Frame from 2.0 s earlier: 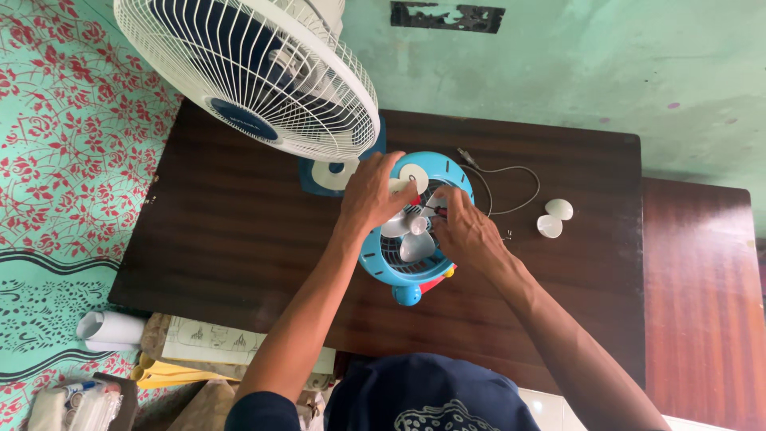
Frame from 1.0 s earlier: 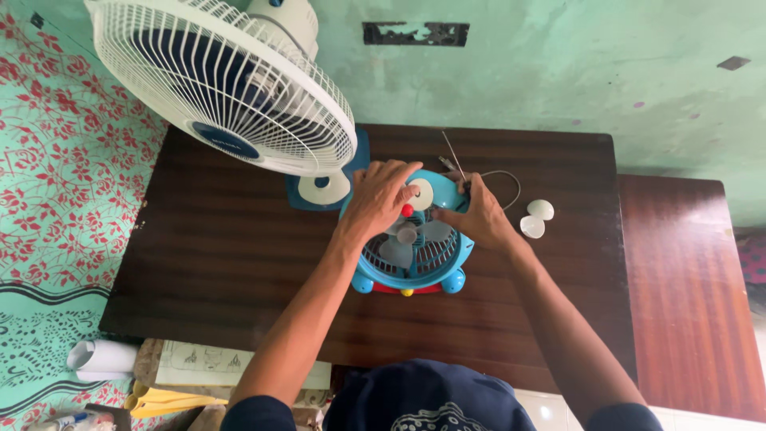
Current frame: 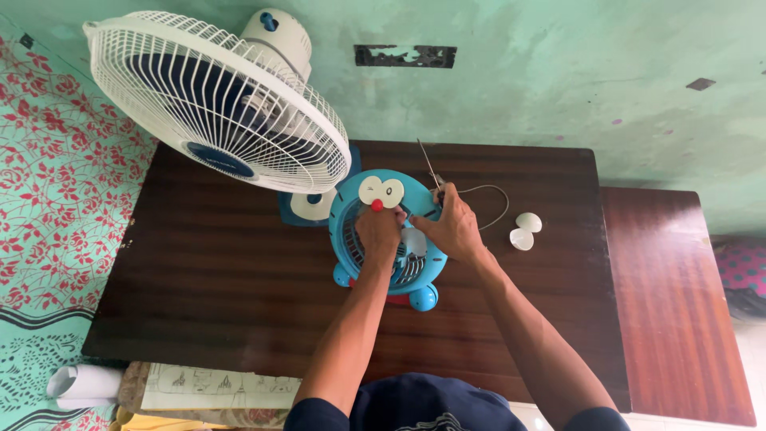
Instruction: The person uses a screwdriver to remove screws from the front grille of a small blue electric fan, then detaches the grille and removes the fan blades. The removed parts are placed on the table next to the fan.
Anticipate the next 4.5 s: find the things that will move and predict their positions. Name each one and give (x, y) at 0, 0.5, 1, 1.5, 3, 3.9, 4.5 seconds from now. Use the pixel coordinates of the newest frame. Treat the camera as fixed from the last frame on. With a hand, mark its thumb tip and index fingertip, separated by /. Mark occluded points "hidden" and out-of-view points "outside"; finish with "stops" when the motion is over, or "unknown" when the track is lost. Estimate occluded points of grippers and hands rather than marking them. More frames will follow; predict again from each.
small blue cartoon-cat fan: (388, 236) (379, 249) (377, 265) stops
long screwdriver with dark handle: (434, 181) (422, 191) (435, 206) (441, 208) (488, 195) (328, 107) (285, 115)
large white table fan with navy base: (242, 117) (242, 117) (242, 117) (242, 117) (242, 117) (184, 111) (118, 123)
left hand: (400, 214)/(398, 215) (392, 215)/(384, 202) (382, 222)/(378, 224) (393, 240)/(389, 239) (356, 207)/(352, 203) (179, 184)/(205, 174) (148, 196)/(170, 187)
right hand: (411, 221)/(439, 200) (401, 222)/(422, 201) (412, 233)/(431, 218) (415, 230)/(434, 222) (469, 209)/(477, 213) (299, 145)/(313, 131) (260, 151)/(271, 135)

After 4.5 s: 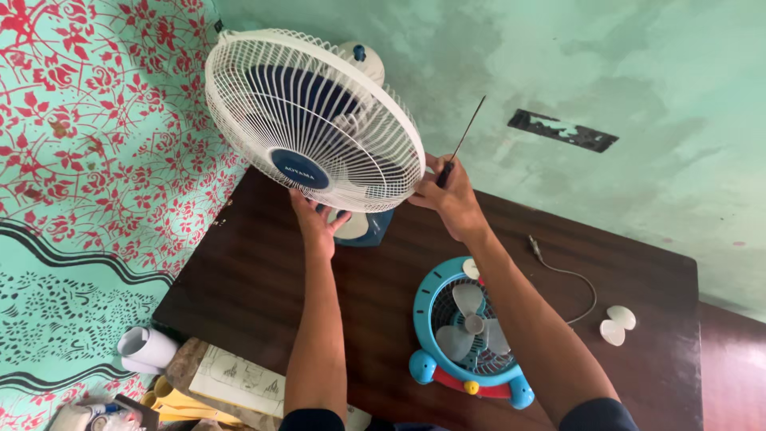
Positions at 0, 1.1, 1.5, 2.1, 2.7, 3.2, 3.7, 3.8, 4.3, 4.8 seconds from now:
small blue cartoon-cat fan: (472, 327) (504, 287) (505, 282) (497, 273) (496, 277) (502, 282) stops
long screwdriver with dark handle: (454, 157) (588, 275) (592, 282) (509, 271) (509, 274) (505, 270) stops
large white table fan with navy base: (320, 132) (299, 110) stops
left hand: (290, 192)/(300, 186) (468, 274)/(462, 220) (491, 249)/(475, 225) (477, 247)/(468, 216) (478, 251)/(472, 216) (489, 243)/(477, 219) (494, 245)/(482, 219) (496, 245)/(485, 218) (486, 273)/(491, 218) (488, 272)/(494, 218)
right hand: (419, 184)/(431, 171) (549, 291)/(569, 289) (566, 293)/(579, 288) (517, 282)/(513, 269) (512, 280)/(508, 270) (509, 276)/(505, 267) (516, 269)/(503, 272) (512, 265)/(501, 272) (506, 271)/(505, 263) (505, 262)/(495, 261)

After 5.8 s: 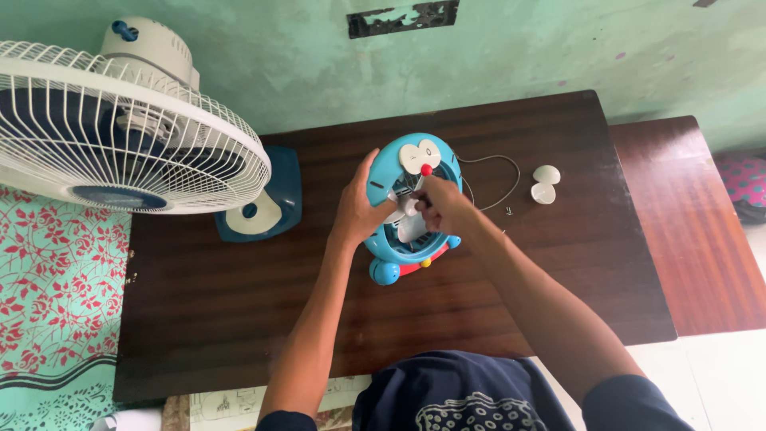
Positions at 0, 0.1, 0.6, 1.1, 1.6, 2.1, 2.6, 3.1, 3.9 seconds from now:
right hand: (421, 189)/(415, 197) (423, 182)/(421, 187) (422, 184)/(417, 194) (422, 194)/(424, 197) (415, 200)/(421, 198) (421, 201)/(423, 200) (407, 183)/(412, 177) (413, 184)/(409, 163) (421, 191)/(427, 178)

